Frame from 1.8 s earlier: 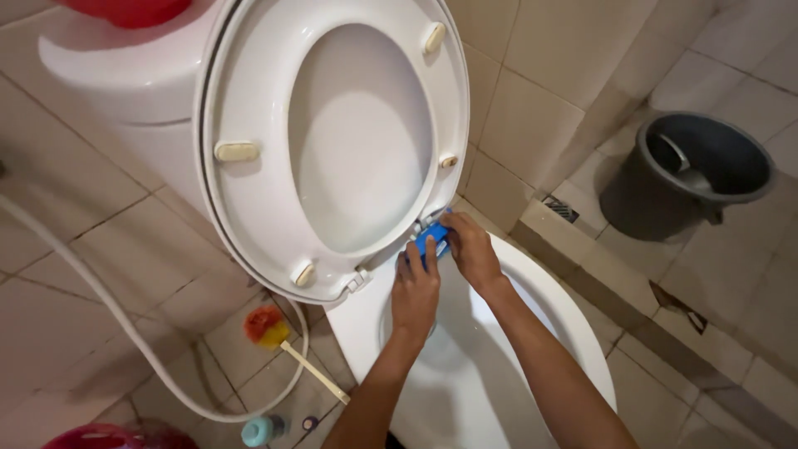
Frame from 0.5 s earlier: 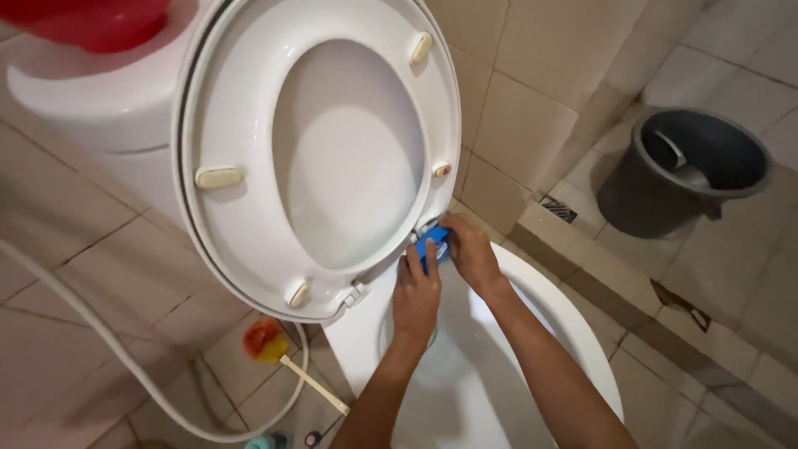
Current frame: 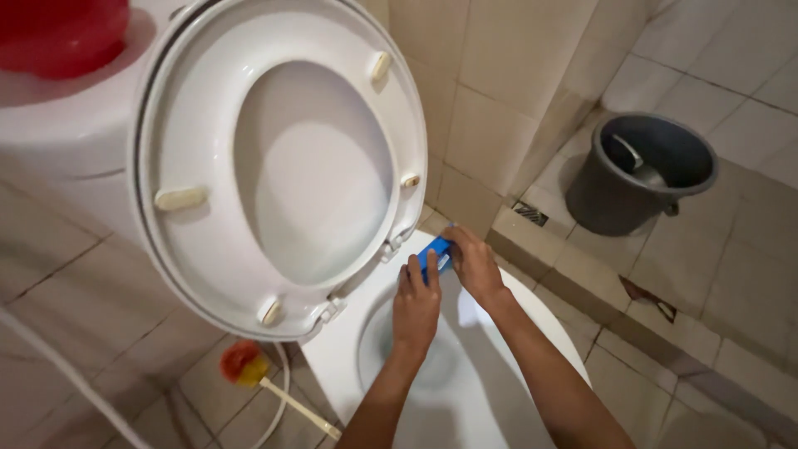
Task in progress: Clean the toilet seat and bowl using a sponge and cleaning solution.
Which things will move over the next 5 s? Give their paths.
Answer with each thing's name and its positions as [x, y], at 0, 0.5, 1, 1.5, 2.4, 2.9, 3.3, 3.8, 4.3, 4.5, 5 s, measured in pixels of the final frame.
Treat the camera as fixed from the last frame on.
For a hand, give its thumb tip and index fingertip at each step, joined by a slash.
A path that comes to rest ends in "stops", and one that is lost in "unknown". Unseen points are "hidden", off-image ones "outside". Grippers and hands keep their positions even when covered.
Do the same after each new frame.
blue scrub brush: [435, 256] [435, 250] [418, 257] [434, 251] [432, 258] [437, 245] [426, 254] [425, 253] [453, 249] [473, 259] [549, 308]
left hand: [421, 285]/[425, 252] [426, 277]/[428, 246] [407, 285]/[410, 255] [425, 277]/[427, 246] [421, 285]/[424, 256] [430, 272]/[432, 242] [418, 281]/[422, 250] [416, 281]/[420, 250] [446, 278]/[448, 247] [463, 289]/[468, 257] [521, 335]/[544, 296]
right hand: [455, 247]/[446, 233] [456, 243]/[446, 228] [437, 249]/[428, 236] [453, 242]/[443, 230] [451, 251]/[441, 237] [455, 239]/[449, 225] [447, 248]/[437, 233] [447, 248]/[436, 233] [473, 245]/[464, 230] [493, 252]/[484, 238] [572, 305]/[568, 289]

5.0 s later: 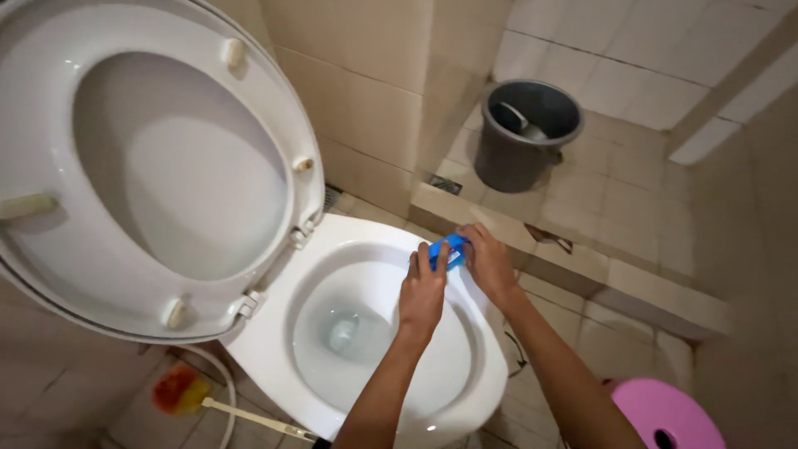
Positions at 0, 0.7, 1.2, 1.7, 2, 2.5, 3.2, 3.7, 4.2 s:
blue scrub brush: [448, 252] [402, 248] [333, 253] [350, 267] [392, 278] [435, 311] [457, 300] [466, 338] [434, 344]
left hand: [430, 282]/[440, 242] [382, 278]/[387, 238] [319, 283]/[319, 250] [332, 303]/[334, 269] [371, 309]/[374, 274] [407, 333]/[417, 299] [437, 319]/[440, 284] [441, 356]/[448, 319] [420, 368]/[420, 357]
right hand: [465, 244]/[459, 231] [425, 239]/[411, 226] [355, 240]/[339, 232] [375, 260]/[358, 253] [417, 272]/[403, 265] [457, 312]/[447, 301] [477, 298]/[468, 286] [489, 342]/[480, 329] [457, 342]/[445, 323]

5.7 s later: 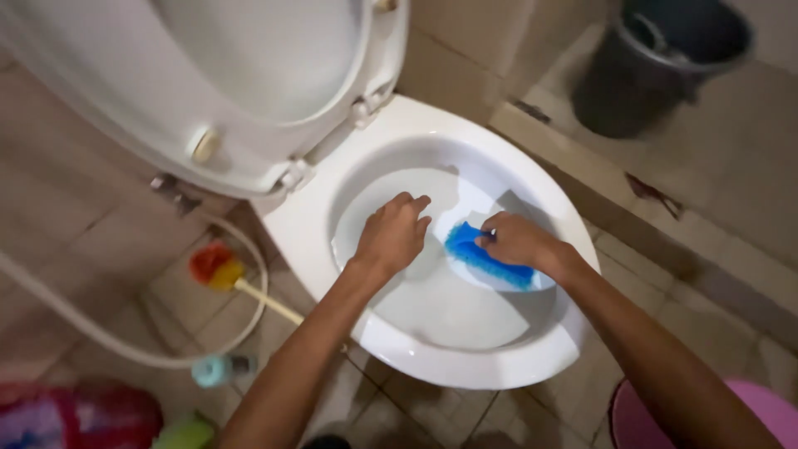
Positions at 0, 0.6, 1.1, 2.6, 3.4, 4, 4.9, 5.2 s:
blue scrub brush: [489, 257] [485, 267] [476, 288] [468, 263] [468, 252] [477, 266] [475, 266] [470, 257]
left hand: [424, 221]/[427, 204] [410, 247]/[410, 222] [403, 249]/[405, 224] [409, 253]/[411, 229] [411, 253]/[412, 227] [410, 252]/[412, 230] [408, 250]/[408, 223] [406, 248]/[407, 222]
right hand: [480, 242]/[484, 231] [477, 254]/[481, 242] [468, 274]/[471, 264] [459, 250]/[461, 242] [474, 248]/[472, 233] [482, 264]/[483, 247] [473, 258]/[480, 244] [471, 248]/[477, 233]

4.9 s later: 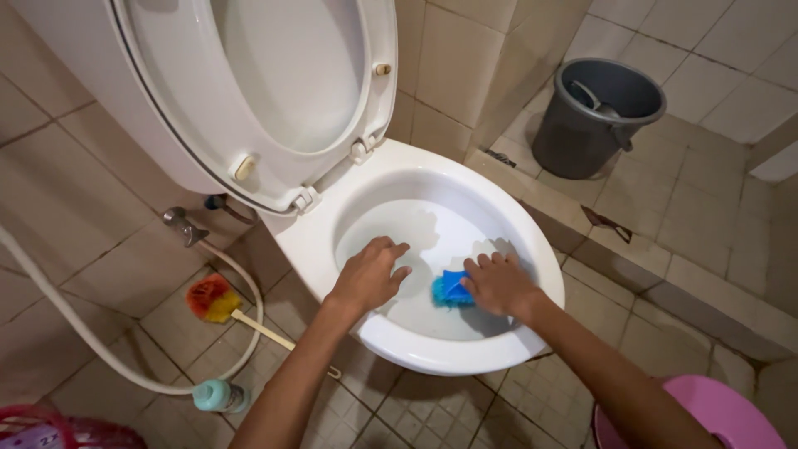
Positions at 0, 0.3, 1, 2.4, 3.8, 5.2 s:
blue scrub brush: [464, 289] [459, 282] [459, 316] [454, 290] [435, 312] [468, 296]
right hand: [462, 281]/[467, 271] [460, 273]/[463, 262] [458, 306]/[458, 298] [453, 280]/[452, 269] [435, 304]/[434, 300] [467, 286]/[468, 277]

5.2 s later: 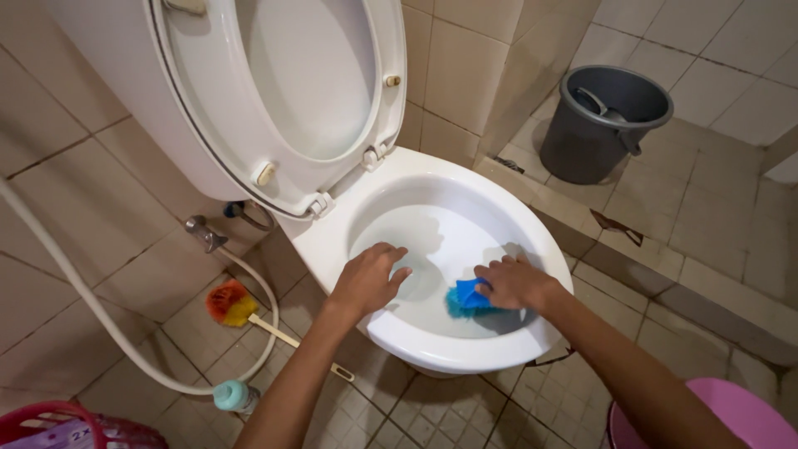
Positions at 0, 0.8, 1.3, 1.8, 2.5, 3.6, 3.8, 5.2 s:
blue scrub brush: [478, 298] [458, 313] [463, 290] [470, 308] [441, 301] [449, 299] [452, 312] [467, 240]
left hand: [407, 271]/[403, 254] [406, 272]/[404, 258] [415, 273]/[414, 257] [447, 282]/[447, 268] [418, 282]/[417, 267] [415, 279]/[415, 265] stops
right hand: [476, 289]/[477, 279] [462, 306]/[462, 301] [464, 283]/[465, 277] [474, 297]/[474, 293] [444, 291]/[445, 288] [452, 289]/[451, 286] [454, 304]/[452, 302] [455, 245]/[456, 232]

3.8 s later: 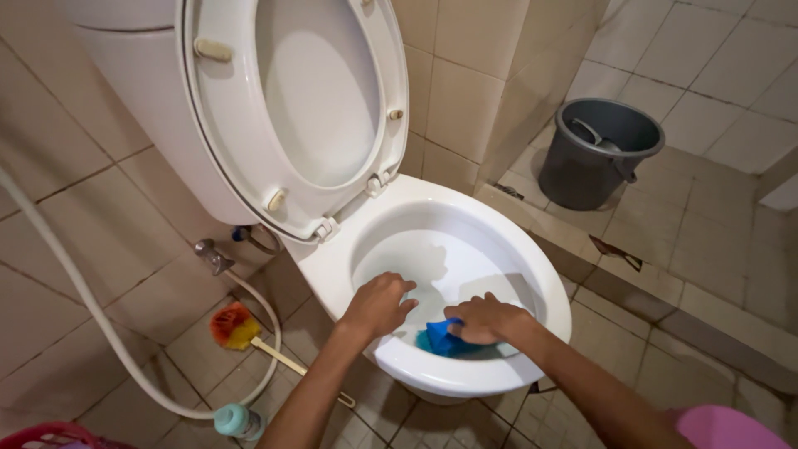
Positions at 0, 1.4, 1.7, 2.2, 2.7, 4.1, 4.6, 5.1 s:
blue scrub brush: [450, 337] [466, 264] [472, 270] [464, 262] [484, 267] [448, 332] [475, 313] [478, 311]
right hand: [452, 328]/[450, 326] [453, 270]/[454, 256] [459, 275]/[462, 265] [451, 270]/[452, 259] [471, 273]/[473, 262] [446, 326]/[446, 316] [471, 303]/[472, 293] [478, 314]/[476, 299]

